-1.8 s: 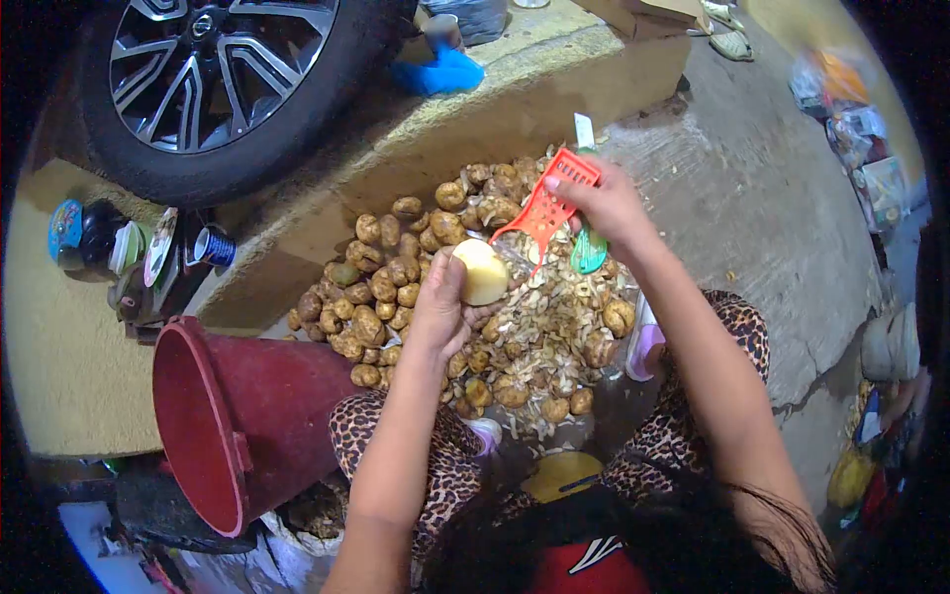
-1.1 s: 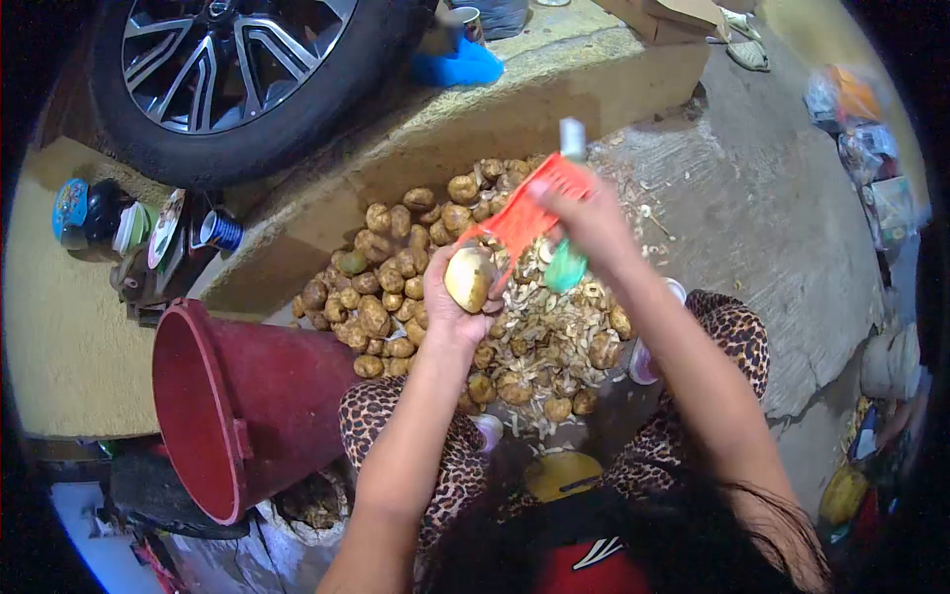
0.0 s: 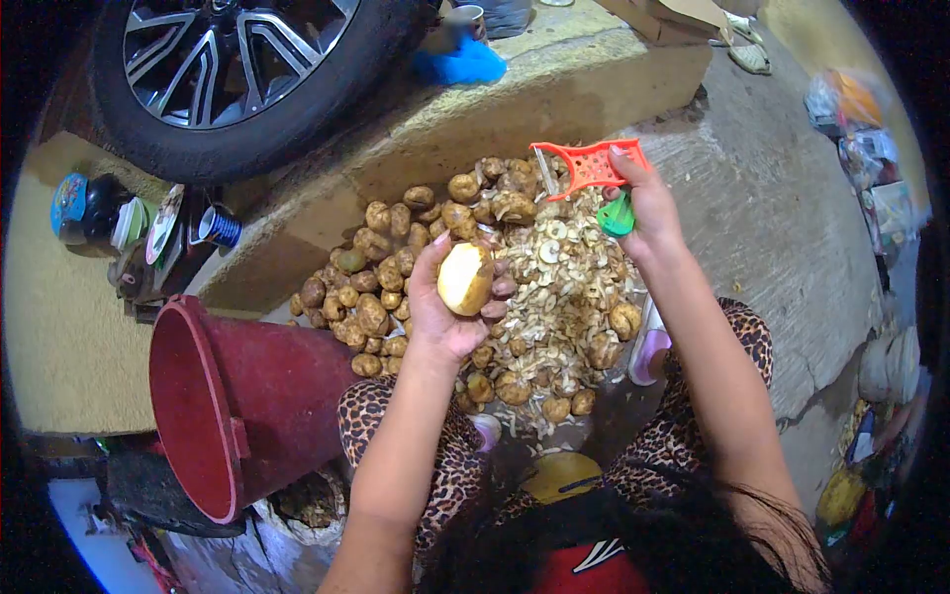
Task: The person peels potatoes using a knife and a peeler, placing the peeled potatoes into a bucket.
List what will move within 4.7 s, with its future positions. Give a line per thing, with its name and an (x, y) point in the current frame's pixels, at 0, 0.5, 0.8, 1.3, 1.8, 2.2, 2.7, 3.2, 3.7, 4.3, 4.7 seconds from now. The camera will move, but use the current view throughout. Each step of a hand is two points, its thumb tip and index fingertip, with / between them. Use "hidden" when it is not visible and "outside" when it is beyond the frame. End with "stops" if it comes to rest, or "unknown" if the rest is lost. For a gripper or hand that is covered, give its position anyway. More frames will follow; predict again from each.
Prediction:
orange plastic peeler: (588, 166) (573, 177) (565, 182) (544, 191) (519, 227) (528, 225) (573, 170) (514, 242) (563, 180) (537, 235) (602, 160)
green-handled knife: (617, 208) (605, 214) (601, 220) (585, 229) (570, 203) (578, 206) (623, 174) (560, 216) (615, 164) (583, 212) (647, 147)
partly peeled potato: (465, 278) (485, 290) (479, 314) (469, 267) (482, 272) (487, 269) (485, 266) (480, 261) (491, 271) (498, 276) (491, 262)
left hand: (441, 239)/(490, 240) (513, 319)/(498, 229) (504, 347)/(503, 264) (435, 241)/(476, 232) (445, 236)/(487, 230) (445, 238)/(486, 236) (450, 236)/(494, 236) (444, 235)/(484, 231) (466, 232)/(500, 243) (478, 233)/(512, 235) (463, 226)/(498, 233)
right hand: (614, 148)/(611, 153) (597, 157)/(595, 160) (589, 162)/(587, 166) (564, 169)/(563, 174) (527, 197)/(536, 200) (536, 194)/(545, 201) (582, 149)/(587, 157) (517, 213)/(527, 215) (566, 157)/(574, 162) (543, 203)/(551, 202) (605, 155)/(624, 149)

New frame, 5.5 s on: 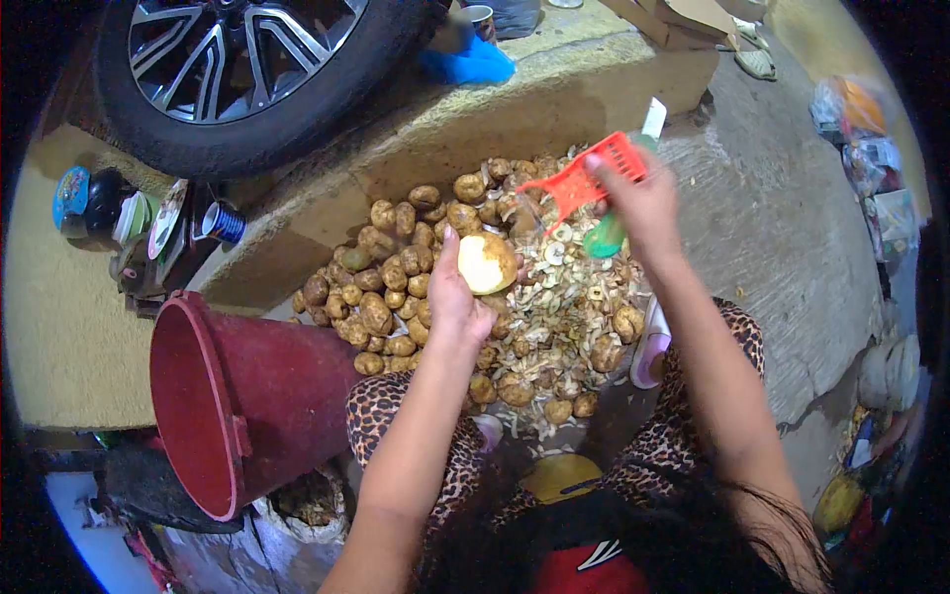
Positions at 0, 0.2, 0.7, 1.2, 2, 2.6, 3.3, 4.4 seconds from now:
orange plastic peeler: (579, 183) (529, 240) (585, 183) (532, 235) (560, 220) (560, 221) (547, 246) (532, 231)
green-handled knife: (629, 178) (575, 215) (630, 174) (583, 220) (604, 201) (607, 189) (587, 210) (582, 224)
partly peeled potato: (487, 263) (493, 265) (510, 284) (492, 260) (512, 268) (510, 274) (503, 291) (496, 275)
left hand: (448, 231)/(491, 233) (458, 228)/(503, 229) (477, 236)/(519, 248) (461, 227)/(502, 228) (524, 272)/(513, 238) (531, 304)/(517, 246) (520, 335)/(520, 268) (518, 298)/(501, 255)
right hand: (587, 161)/(589, 169) (531, 210)/(539, 212) (589, 162)/(598, 163) (543, 209)/(550, 212) (561, 194)/(570, 194) (562, 193)/(571, 192) (548, 219)/(553, 216) (544, 201)/(546, 207)

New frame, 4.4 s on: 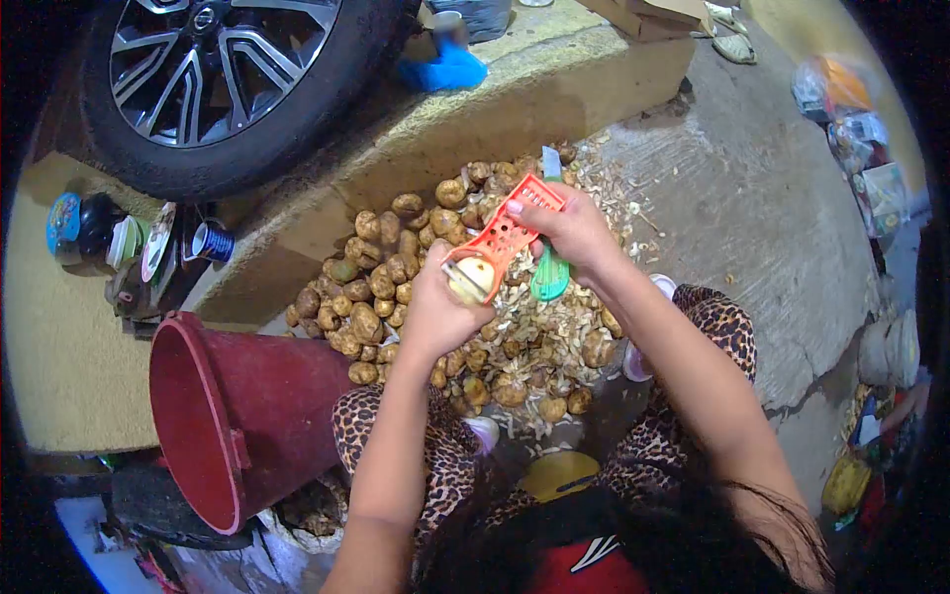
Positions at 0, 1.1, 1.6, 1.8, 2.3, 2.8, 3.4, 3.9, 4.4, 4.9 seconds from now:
orange plastic peeler: (503, 236) (550, 187) (502, 249) (521, 221) (526, 206) (539, 195) (507, 213) (526, 225) (584, 282) (554, 311)
green-handled knife: (552, 226) (596, 182) (549, 220) (570, 202) (571, 208) (584, 200) (553, 211) (566, 235) (615, 308) (590, 330)
partly peeled potato: (471, 281) (457, 284) (466, 275) (468, 277) (466, 293) (461, 280) (449, 288) (438, 302) (178, 429) hidden
left hand: (494, 302)/(475, 261) (480, 314)/(452, 258) (439, 244)/(469, 246) (440, 244)/(462, 245) (430, 250)/(465, 259) (492, 300)/(456, 254) (470, 297)/(446, 267) (462, 314)/(438, 287) (192, 418)/(167, 408) (214, 413)/(179, 400)
right hand: (512, 205)/(515, 210) (557, 160)/(561, 165) (508, 226)/(519, 230) (531, 194)/(540, 200) (537, 179)/(540, 187) (548, 167)/(554, 173) (517, 187)/(522, 192) (537, 205)/(541, 204) (595, 254)/(593, 258) (563, 287)/(564, 289)

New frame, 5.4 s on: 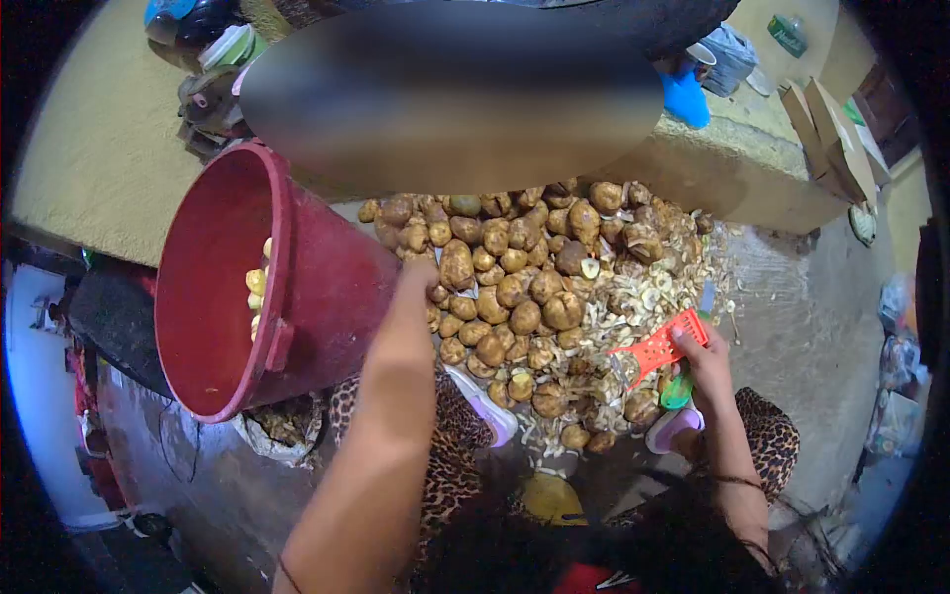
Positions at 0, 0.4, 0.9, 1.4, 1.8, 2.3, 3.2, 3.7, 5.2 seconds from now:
orange plastic peeler: (659, 347) (664, 348) (664, 335) (684, 339) (695, 403) (665, 447) (653, 415) (656, 401) (678, 418)
green-handled knife: (689, 356) (692, 355) (695, 341) (715, 350) (739, 391) (683, 408) (676, 383) (677, 373) (701, 377)
large brown potato: hidden (461, 320) (499, 272) (621, 290) (640, 371) (641, 365) (659, 361) (658, 367) (656, 354)
left hand: (433, 283)/(429, 279) (479, 310)/(456, 310) (509, 292)/(489, 256) (624, 329)/(615, 244) (631, 378)/(638, 332) (650, 413)/(643, 326) (658, 395)/(660, 324) (658, 405)/(659, 335) (662, 387)/(659, 319)
right hand: (678, 326)/(676, 328) (678, 333)/(679, 334) (679, 318)/(678, 321) (705, 320)/(698, 325) (707, 396)/(707, 383) (671, 453)/(678, 447) (663, 425)/(669, 415) (668, 408)/(671, 401) (682, 419)/(689, 409)

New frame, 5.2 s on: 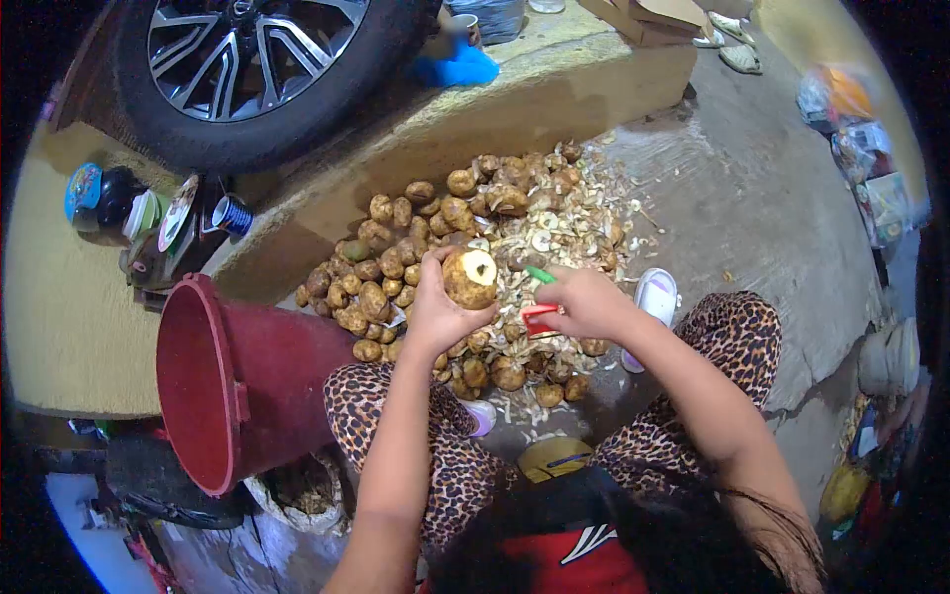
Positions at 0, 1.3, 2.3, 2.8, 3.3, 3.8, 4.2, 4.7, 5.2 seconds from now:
orange plastic peeler: (540, 319) (513, 313) (520, 310) (513, 339) (503, 333) (503, 327) (505, 322) (523, 334) (538, 351)
green-handled knife: (539, 275) (516, 275) (519, 275) (507, 304) (504, 300) (502, 292) (505, 286) (513, 283) (519, 287)
left hand: (495, 300)/(455, 251) (496, 308)/(465, 257) (491, 319)/(468, 259) (476, 313)/(443, 260) (476, 305)/(439, 254) (485, 302)/(447, 256) (487, 302)/(448, 262) (485, 304)/(451, 267) (487, 304)/(463, 272)
right hand: (543, 318)/(550, 308) (520, 318)/(521, 310) (533, 316)/(534, 309) (528, 345)/(524, 333) (523, 337)/(519, 327) (520, 331)/(516, 321) (517, 329)/(512, 318) (520, 333)/(523, 320) (535, 343)/(531, 327)

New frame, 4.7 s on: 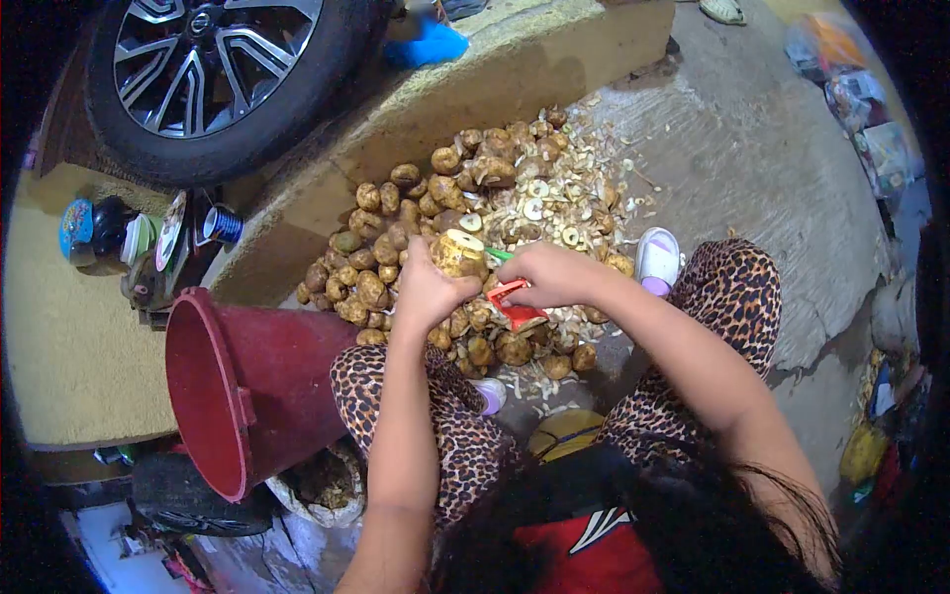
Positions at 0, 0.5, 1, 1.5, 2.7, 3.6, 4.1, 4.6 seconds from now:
orange plastic peeler: (515, 304) (530, 320) (529, 327) (517, 305) (526, 342) (550, 291) (544, 196) (519, 148)
green-handled knife: (499, 254) (505, 257) (510, 269) (505, 251) (500, 277) (534, 236) (583, 188) (556, 161)
large brown potato: (459, 255) (464, 257) (471, 267) (440, 254) (452, 258) (469, 271) (454, 243) (451, 229)
left hand: (473, 278)/(436, 245) (475, 277)/(450, 249) (484, 291)/(439, 256) (460, 269)/(439, 241) (467, 288)/(446, 243) (477, 310)/(467, 249) (475, 266)/(442, 205) (449, 248)/(452, 211)
right hand: (511, 303)/(514, 290) (526, 312)/(522, 296) (523, 317)/(527, 305) (522, 304)/(527, 292) (522, 333)/(538, 320) (542, 282)/(555, 272) (557, 168)/(553, 164) (534, 119)/(523, 123)

